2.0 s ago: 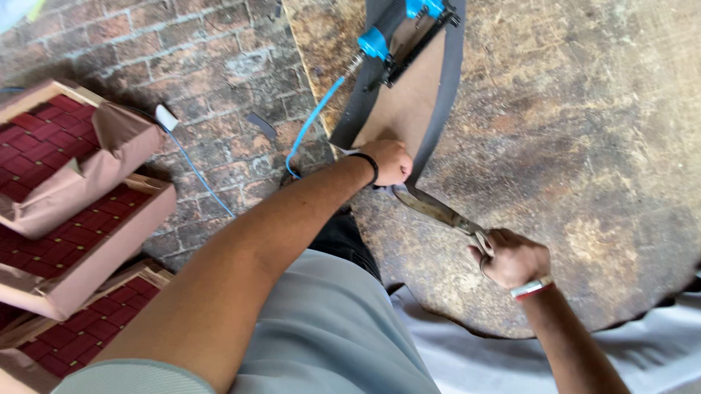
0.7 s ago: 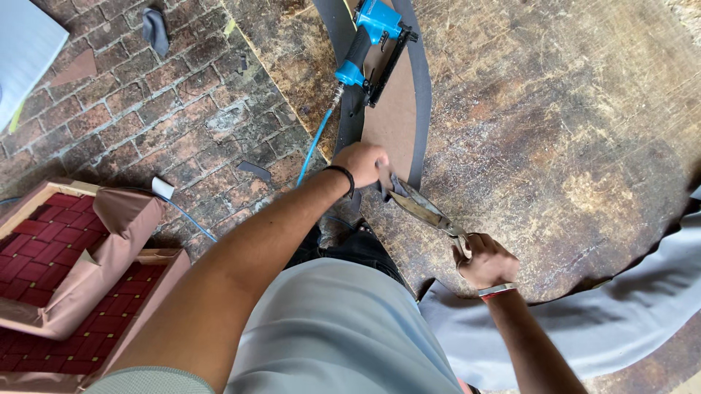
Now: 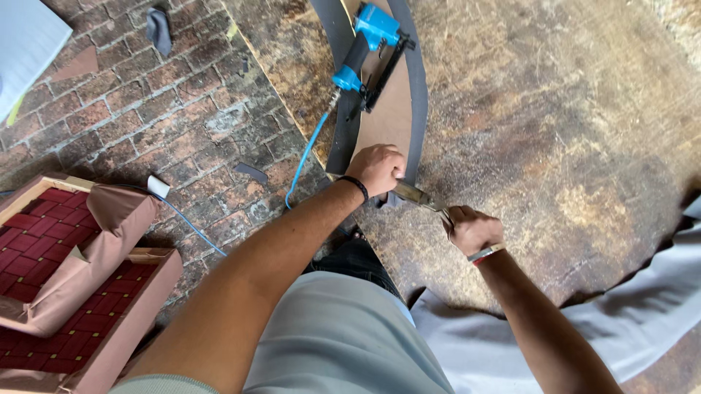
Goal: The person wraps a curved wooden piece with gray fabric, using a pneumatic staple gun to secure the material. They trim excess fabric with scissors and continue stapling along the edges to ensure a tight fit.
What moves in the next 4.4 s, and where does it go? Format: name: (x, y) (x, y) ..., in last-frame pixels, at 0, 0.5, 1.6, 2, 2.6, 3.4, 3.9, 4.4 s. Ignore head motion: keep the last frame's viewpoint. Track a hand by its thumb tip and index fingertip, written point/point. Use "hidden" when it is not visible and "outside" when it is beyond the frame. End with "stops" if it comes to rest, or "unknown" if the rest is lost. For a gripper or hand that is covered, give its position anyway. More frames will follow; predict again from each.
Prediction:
curved wooden piece with gray fabric: (388, 77) (368, 27) (368, 27) (368, 27) outside outside outside outside
large metal scissors: (429, 202) (477, 177) (475, 185) stops
blue pneumatic staple gun: (370, 53) (370, 53) (408, 92) (448, 89) (463, 43) stops
left hand: (391, 172)/(392, 175) (295, 160)/(292, 159) (230, 127)/(239, 124) (244, 36)/(249, 35) outside (107, 21)/(119, 24) (116, 1)/(120, 1) outside
right hand: (445, 216)/(454, 214) (469, 208)/(481, 211) (390, 111)/(431, 107) (433, 109)/(469, 101) (396, 79)/(425, 57) outside outside outside

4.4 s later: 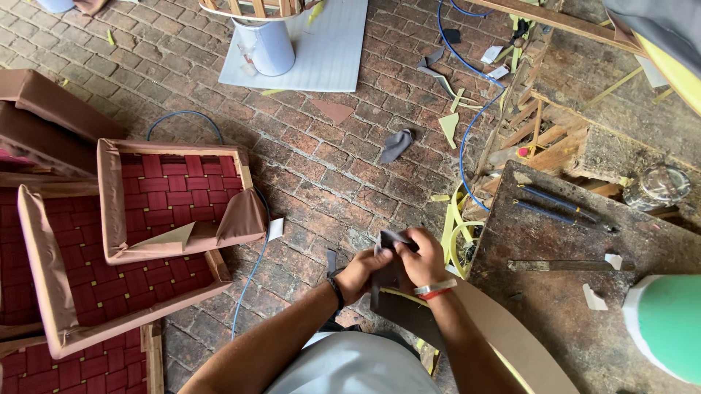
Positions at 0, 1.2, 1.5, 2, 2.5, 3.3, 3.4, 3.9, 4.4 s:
curved wooden piece with gray fabric: (515, 356) outside outside outside outside outside outside outside outside
left hand: (384, 251)/(396, 256) (405, 278)/(417, 270) (430, 281)/(435, 300) (472, 363)/(478, 359) (472, 367)/(473, 364) outside/(479, 383) outside/(472, 384) outside outside
right hand: (396, 242)/(402, 235) (418, 285)/(420, 279) (436, 310)/(432, 306) outside outside outside outside outside outside

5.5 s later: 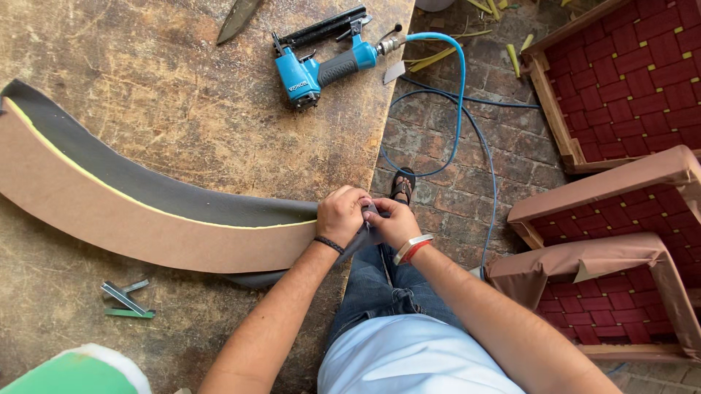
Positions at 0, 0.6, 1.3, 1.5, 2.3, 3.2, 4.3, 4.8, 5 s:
curved wooden piece with gray fabric: (137, 219) (139, 220) (135, 225) (129, 221) (107, 224) (106, 224) (114, 197) (115, 185) (115, 191)
large metal scissors: (243, 13) (243, 13) (243, 13) (243, 13) (243, 13) (243, 13) (243, 13) outside outside
blue pneumatic staple gun: (323, 62) (323, 62) (323, 62) (323, 62) (412, 195) (401, 218) (326, 68) stops
left hand: (367, 198)/(366, 197) (368, 197)/(366, 197) (368, 231)/(373, 214) (370, 231)/(374, 212) (372, 227)/(377, 217) (375, 217)/(370, 221) (351, 161)/(348, 163) (336, 165)/(336, 171) (342, 165)/(339, 166)
right hand: (366, 214)/(364, 206) (365, 202)/(360, 203) (382, 221)/(380, 202) (380, 137)/(371, 106) (402, 207)/(406, 205) (392, 226)/(397, 228) (315, 14)/outside outside (342, 25)/(353, 15)

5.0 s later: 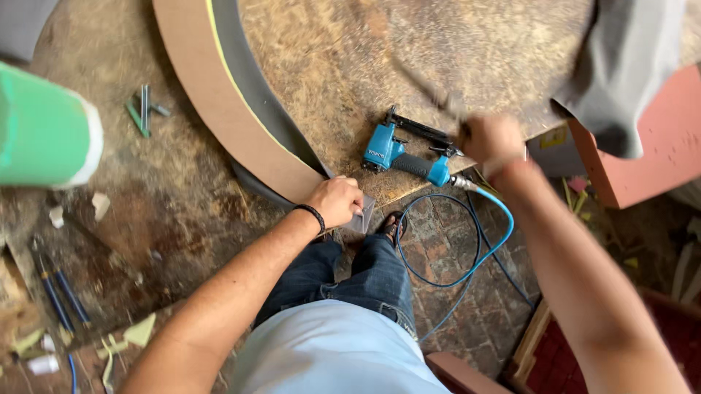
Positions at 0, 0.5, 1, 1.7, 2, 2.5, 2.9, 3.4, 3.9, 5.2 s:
curved wooden piece with gray fabric: (214, 77) (207, 91) (198, 95) (197, 67) (223, 91) (225, 83) (181, 107) (200, 183) (215, 161) (227, 157)
large metal scissors: (440, 98) (384, 264) (368, 266) (416, 164) (430, 48) (424, 42) stops
left hand: (359, 209)/(356, 207) (369, 213)/(363, 212) (367, 208)/(366, 207) (270, 142)/(269, 142) (254, 176)/(230, 174) (261, 130)/(265, 130) (213, 168)/(222, 163) (164, 208)/(156, 190) (189, 170)/(181, 181) (283, 87)/(282, 89)
right hand: (454, 132)/(467, 134) (419, 269)/(435, 256) (391, 265)/(414, 262) (409, 183)/(427, 193) (426, 80)/(439, 86) (312, 198)/(319, 148) (265, 225)/(268, 196) (335, 98)/(365, 81) (340, 98)/(338, 102) (321, 77)/(317, 89)

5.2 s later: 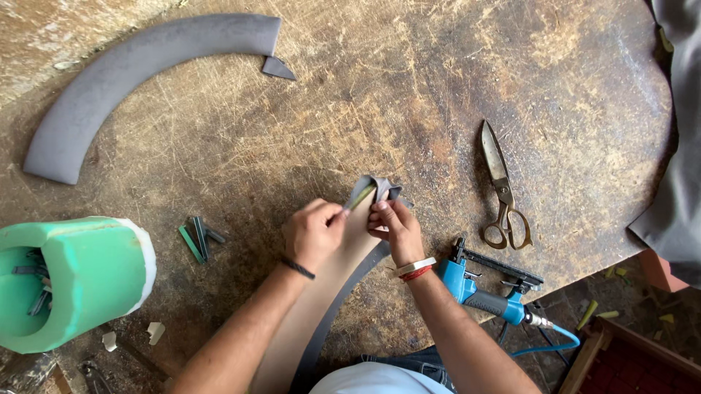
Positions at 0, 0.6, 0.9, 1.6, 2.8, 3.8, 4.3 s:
curved wooden piece with gray fabric: (301, 317) (308, 324) (300, 309) (301, 342) (298, 356) (289, 343) (287, 332)
blue pneumatic staple gun: (484, 288) (484, 288) (484, 288) (477, 282) (413, 239) (456, 255) (456, 255)
left hand: (343, 212)/(342, 214) (360, 188)/(382, 194) (360, 198)/(367, 195) (372, 215)/(360, 192) (366, 221)/(364, 199) (356, 219)/(351, 203) (347, 214)/(352, 194)
right hand: (382, 202)/(376, 208) (378, 205)/(370, 212) (370, 211)/(359, 218) (437, 308)/(468, 263) (398, 246)/(412, 248) (355, 213)/(365, 199) (352, 211)/(351, 208)

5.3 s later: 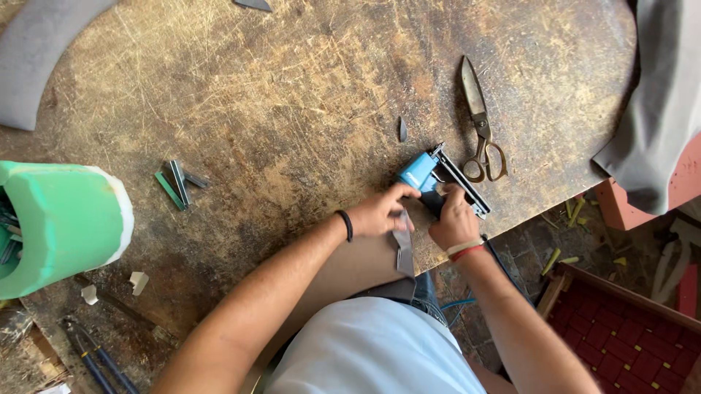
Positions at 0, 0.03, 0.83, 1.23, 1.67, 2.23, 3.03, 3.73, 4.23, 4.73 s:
curved wooden piece with gray fabric: (312, 295) (313, 298) (317, 298) (317, 300) (307, 306) (303, 308) (273, 307) (284, 286) (281, 290) (278, 285)
blue pneumatic staple gun: (438, 186) (441, 187) (452, 271) (448, 273) (461, 275) (429, 294) (441, 224) (445, 199) stops
left hand: (404, 225)/(419, 195) (406, 231)/(422, 201) (399, 249)/(418, 215) (399, 251)/(417, 214) (396, 257)/(394, 247) (387, 260)/(402, 241) (348, 193)/(368, 156) (345, 172)/(317, 132) (353, 196)/(326, 140) (349, 209)/(348, 172)
right hand: (433, 214)/(452, 183) (434, 212)/(457, 183) (466, 290)/(449, 255) (468, 279)/(447, 254) (486, 286)/(455, 256) (451, 300)/(423, 272) (449, 250)/(449, 210) (362, 184)/(351, 197) (354, 207)/(357, 219) (348, 186)/(347, 197)

